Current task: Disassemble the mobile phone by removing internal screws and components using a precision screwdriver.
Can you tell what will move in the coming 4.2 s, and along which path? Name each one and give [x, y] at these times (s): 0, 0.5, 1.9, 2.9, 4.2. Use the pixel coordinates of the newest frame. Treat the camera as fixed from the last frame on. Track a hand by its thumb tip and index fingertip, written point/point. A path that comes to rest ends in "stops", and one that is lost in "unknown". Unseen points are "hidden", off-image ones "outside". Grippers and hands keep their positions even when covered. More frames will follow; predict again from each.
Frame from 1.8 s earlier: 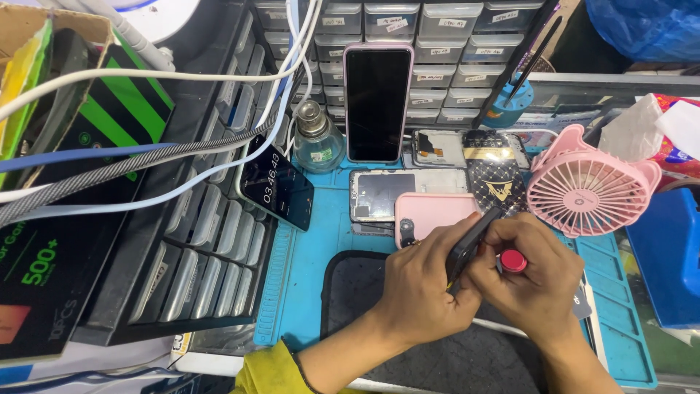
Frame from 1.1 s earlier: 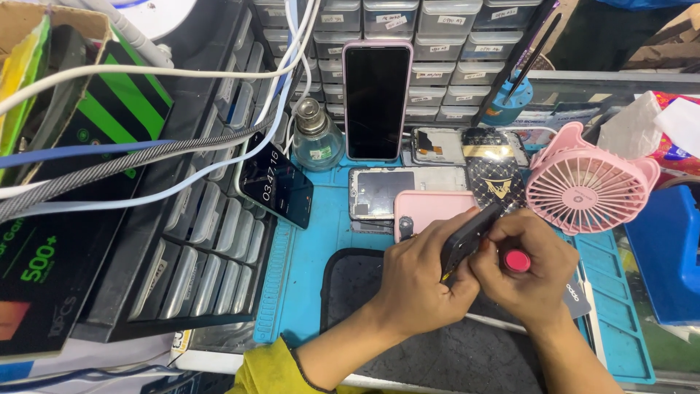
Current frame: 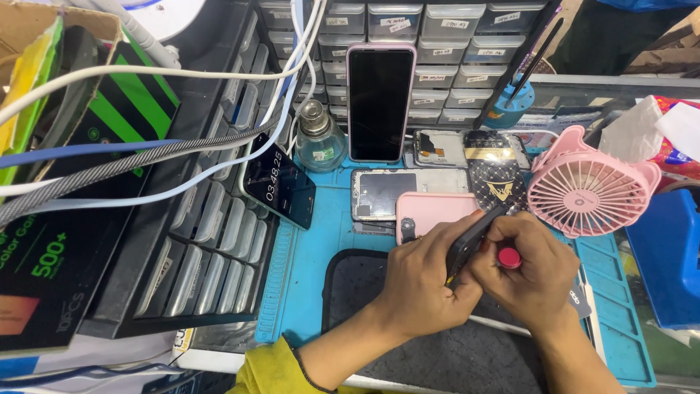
opened black phone with exposed battery: [468, 243] [463, 244] [438, 255] [443, 257] [443, 260]
silver precision screwdriver with red cap: [505, 256] [509, 257] [522, 249] [535, 240] [535, 241]
left hand: [470, 266]/[477, 214] [464, 259]/[473, 210] [438, 221]/[441, 209] [442, 224]/[444, 206] [444, 231]/[445, 210]
right hand: [495, 238]/[496, 240] [499, 247]/[501, 244] [541, 258]/[597, 276] [528, 247]/[598, 243] [520, 245]/[591, 250]

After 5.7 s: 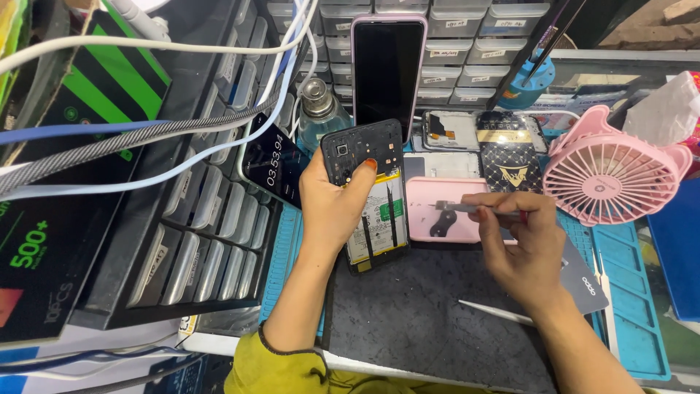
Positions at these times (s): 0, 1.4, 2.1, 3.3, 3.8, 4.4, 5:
opened black phone with exposed battery: [370, 195] [419, 246] [427, 257] [434, 264] [438, 266] [440, 264] [445, 263]
silver precision screwdriver with red cap: [477, 211] [522, 193] [499, 226] [474, 247] [518, 234] [581, 234] [576, 238]
left hand: [366, 163]/[364, 157] [442, 196]/[438, 194] [449, 204]/[460, 198] [454, 230]/[459, 227] [473, 229]/[477, 221] [461, 226]/[464, 226] [467, 229]/[467, 230]
right hand: [482, 208]/[501, 210] [536, 190]/[572, 187] [478, 222]/[481, 206] [468, 230]/[470, 225] [492, 223]/[487, 217] [645, 211]/[607, 215] [605, 220]/[650, 234]

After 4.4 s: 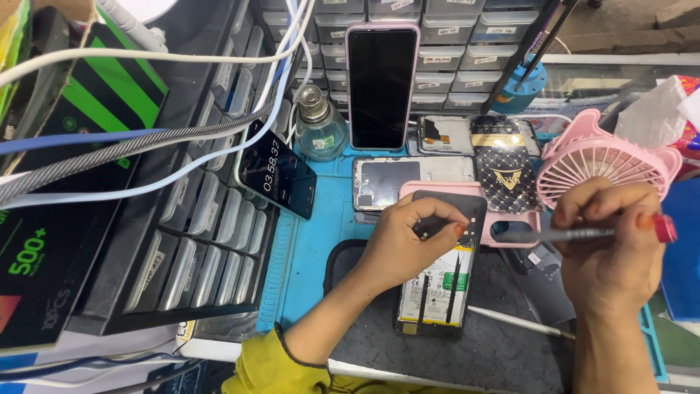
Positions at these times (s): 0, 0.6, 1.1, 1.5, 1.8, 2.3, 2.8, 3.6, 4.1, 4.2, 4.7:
silver precision screwdriver with red cap: [577, 234] [573, 238] [573, 242] [585, 236] [587, 238] [585, 239] [577, 249] [553, 221] [554, 213] stops
left hand: [461, 227]/[463, 227] [467, 230]/[467, 231] [468, 230]/[468, 230] [464, 230]/[473, 182] [465, 233]/[466, 170] [466, 235]/[468, 174] [468, 236]/[466, 174] [460, 231]/[458, 171] stops
right hand: [639, 211]/[603, 216] [601, 220]/[644, 234] [604, 220]/[644, 246] [619, 224]/[657, 251] [617, 227]/[652, 251] [616, 232]/[651, 252] [596, 246]/[634, 274] [537, 219]/[607, 213] [532, 216]/[597, 213] [532, 215]/[606, 211] [525, 212]/[609, 214]

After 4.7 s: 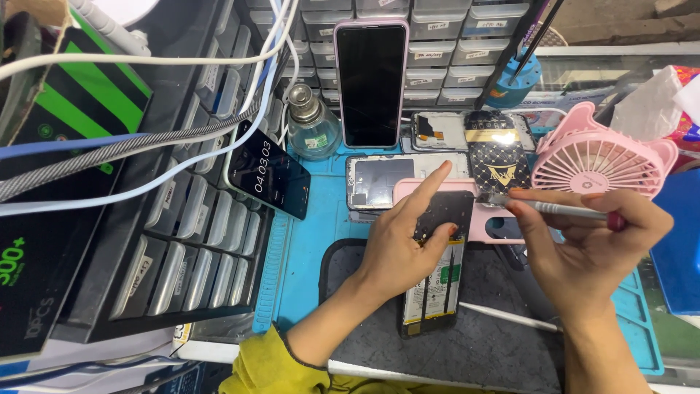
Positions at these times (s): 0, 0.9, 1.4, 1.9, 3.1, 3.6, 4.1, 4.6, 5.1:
opened black phone with exposed battery: [436, 264] [436, 264] [436, 266] [440, 269] [368, 221] [381, 236] [409, 257] stops
silver precision screwdriver with red cap: [549, 208] [549, 205] [551, 210] [549, 217] [457, 216] [506, 200] [518, 200] [519, 202] [532, 199]
left hand: [450, 226]/[447, 167] [446, 226]/[447, 170] [449, 226]/[448, 172] [455, 231]/[450, 172] [364, 172]/[334, 117] [385, 186]/[400, 175] [434, 208]/[434, 192] [435, 209]/[434, 193] [428, 201]/[433, 193]
right hand: [517, 206]/[600, 208] [517, 201]/[604, 200] [511, 204]/[602, 211] [507, 209]/[591, 216] [451, 223]/[479, 208] [494, 203]/[548, 199] [513, 197]/[577, 197] [514, 199]/[580, 201] [526, 196]/[592, 201]

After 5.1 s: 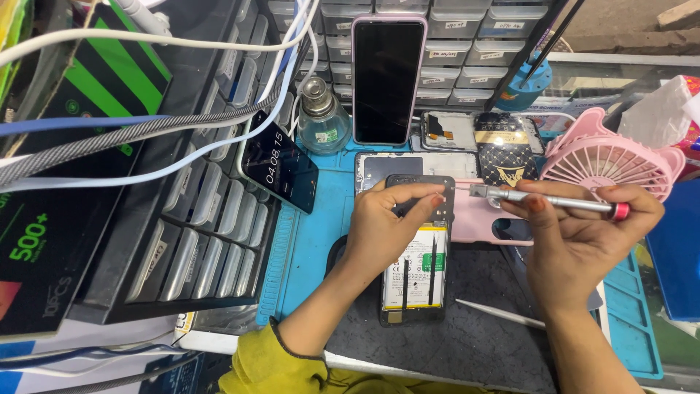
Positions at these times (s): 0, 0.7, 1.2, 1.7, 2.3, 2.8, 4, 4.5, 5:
silver precision screwdriver with red cap: [542, 199] [538, 198] [539, 200] [540, 201] [524, 217] [533, 206] [535, 213] [554, 219] [551, 220]
left hand: [438, 199]/[442, 191] [435, 195]/[438, 188] [434, 192]/[439, 185] [432, 192]/[436, 185] [440, 203]/[446, 195] [441, 209]/[447, 195] [445, 210]/[451, 198] stops
right hand: [536, 197]/[603, 203] [532, 195]/[597, 200] [530, 199]/[598, 203] [530, 199]/[598, 206] [507, 214]/[573, 224] [517, 212]/[584, 198] [510, 211]/[588, 213] [533, 209]/[613, 214] [530, 212]/[609, 218]

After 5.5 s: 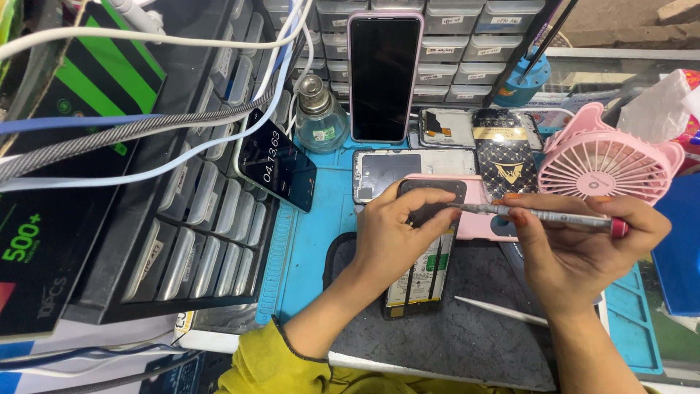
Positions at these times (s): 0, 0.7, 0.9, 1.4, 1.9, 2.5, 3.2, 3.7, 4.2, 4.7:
opened black phone with exposed battery: [424, 250] [426, 250] [425, 249] [431, 251] [431, 251] [432, 253] [434, 254] [435, 253] [438, 265] [436, 270]
silver precision screwdriver with red cap: [538, 216] [546, 220] [546, 218] [533, 197] [535, 201] [534, 219] [535, 221] [547, 225] [553, 226] [549, 220]
left hand: [453, 212]/[451, 197] [451, 213]/[448, 210] [453, 215]/[451, 189] [452, 219]/[423, 145] [452, 219]/[431, 151] [452, 219]/[431, 152] [456, 220]/[439, 162] [457, 221]/[445, 165] [451, 254]/[469, 196] [450, 248]/[465, 194]
right hand: [520, 208]/[597, 212] [526, 211]/[602, 215] [532, 210]/[610, 213] [537, 198]/[595, 185] [532, 202]/[597, 197] [526, 213]/[594, 224] [512, 218]/[606, 212] [527, 219]/[616, 230] [527, 219]/[620, 227] [521, 218]/[601, 216]

